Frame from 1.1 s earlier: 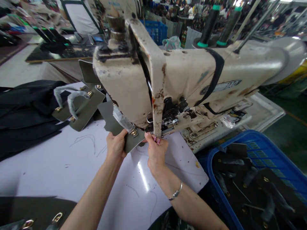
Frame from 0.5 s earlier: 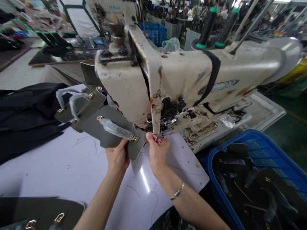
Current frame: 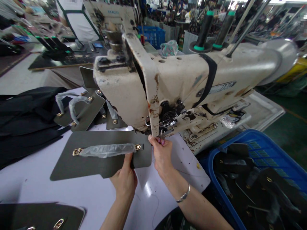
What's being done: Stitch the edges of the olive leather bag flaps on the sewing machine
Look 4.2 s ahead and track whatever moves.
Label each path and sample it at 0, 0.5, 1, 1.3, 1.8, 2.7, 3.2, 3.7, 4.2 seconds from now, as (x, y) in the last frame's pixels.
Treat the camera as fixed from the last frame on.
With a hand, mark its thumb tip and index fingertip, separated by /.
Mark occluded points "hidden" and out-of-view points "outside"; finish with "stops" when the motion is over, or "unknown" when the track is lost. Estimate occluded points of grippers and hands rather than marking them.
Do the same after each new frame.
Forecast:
olive leather flap with wrapped handle: (102, 154) (110, 167) (126, 163) (138, 156) (125, 161) (125, 161) (135, 157) (137, 156) (138, 157)
olive leather flap with wrapped handle: hidden (117, 140) (117, 140) (130, 123) (127, 123) (72, 69) (91, 92) stops
pink thread snips: (161, 140) (165, 142) (165, 140) (168, 142) (139, 151) (135, 152) (171, 142) (169, 140) (172, 139)
right hand: (150, 136)/(155, 145) (154, 142)/(158, 151) (153, 138)/(161, 147) (159, 138)/(159, 142) (138, 139)/(127, 146) (133, 140)/(125, 146) (163, 140)/(164, 148) (158, 146)/(159, 150) (159, 147)/(158, 144)

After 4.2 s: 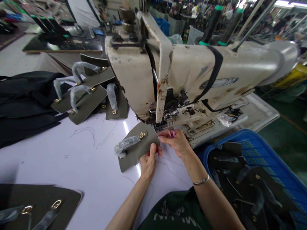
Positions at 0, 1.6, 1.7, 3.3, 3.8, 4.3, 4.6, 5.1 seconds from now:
olive leather flap with wrapped handle: (137, 146) (138, 145) (138, 146) (121, 146) (124, 142) (122, 139) (120, 139) (116, 144)
pink thread snips: (171, 131) (172, 131) (169, 135) (166, 136) (164, 134) (162, 131) (158, 133) (156, 132)
right hand: (157, 138)/(157, 135) (156, 138)/(158, 136) (156, 139)/(158, 142) (154, 136)/(155, 142) (152, 131)/(154, 138) (151, 127)/(151, 135) (148, 128)/(145, 134) (147, 127)/(146, 135)

